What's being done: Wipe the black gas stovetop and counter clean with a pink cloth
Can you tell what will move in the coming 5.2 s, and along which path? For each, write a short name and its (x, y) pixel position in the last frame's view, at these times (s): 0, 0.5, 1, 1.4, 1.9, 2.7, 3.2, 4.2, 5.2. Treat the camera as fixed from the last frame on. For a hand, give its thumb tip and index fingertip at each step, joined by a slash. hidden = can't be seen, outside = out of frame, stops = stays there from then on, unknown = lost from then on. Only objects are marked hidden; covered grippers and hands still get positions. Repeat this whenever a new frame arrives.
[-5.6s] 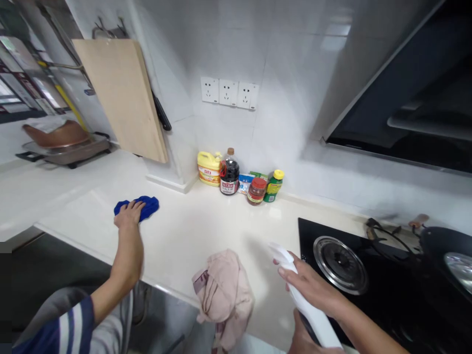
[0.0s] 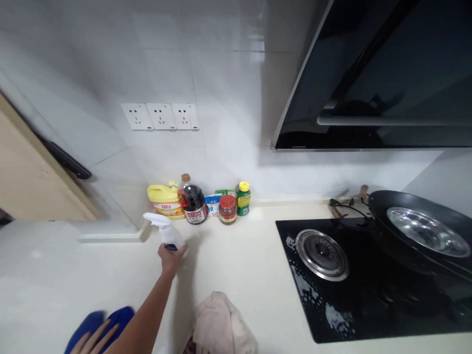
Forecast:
pink cloth: (220, 326) (220, 326) (223, 345) (233, 337) (254, 333) (265, 330) (264, 348) (224, 273) (203, 292)
white spray bottle: (169, 234) (155, 225) stops
left hand: (179, 240)/(175, 240) (168, 229)/(160, 229) (223, 350)/(216, 318) (231, 334)/(231, 320) (223, 313)/(227, 307) (227, 338)/(232, 328) (216, 325)/(219, 328) (205, 267)/(198, 256) (197, 276)/(188, 264)

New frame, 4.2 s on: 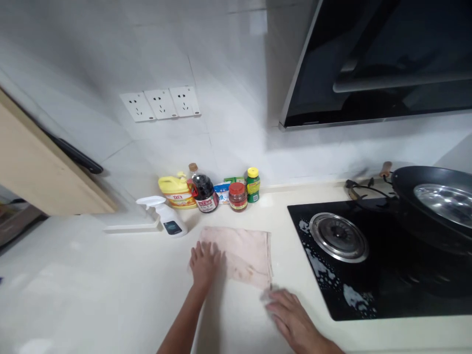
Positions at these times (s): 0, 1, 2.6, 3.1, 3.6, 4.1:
pink cloth: (237, 256) (218, 278) (280, 282) (278, 255) (287, 299) (250, 242)
left hand: (219, 251)/(212, 241) (212, 259)/(203, 249) (307, 280)/(307, 255) (294, 226)/(289, 213) (298, 283)/(298, 262) (245, 231)/(236, 221)
right hand: (277, 315)/(267, 311) (225, 289)/(218, 273) unknown

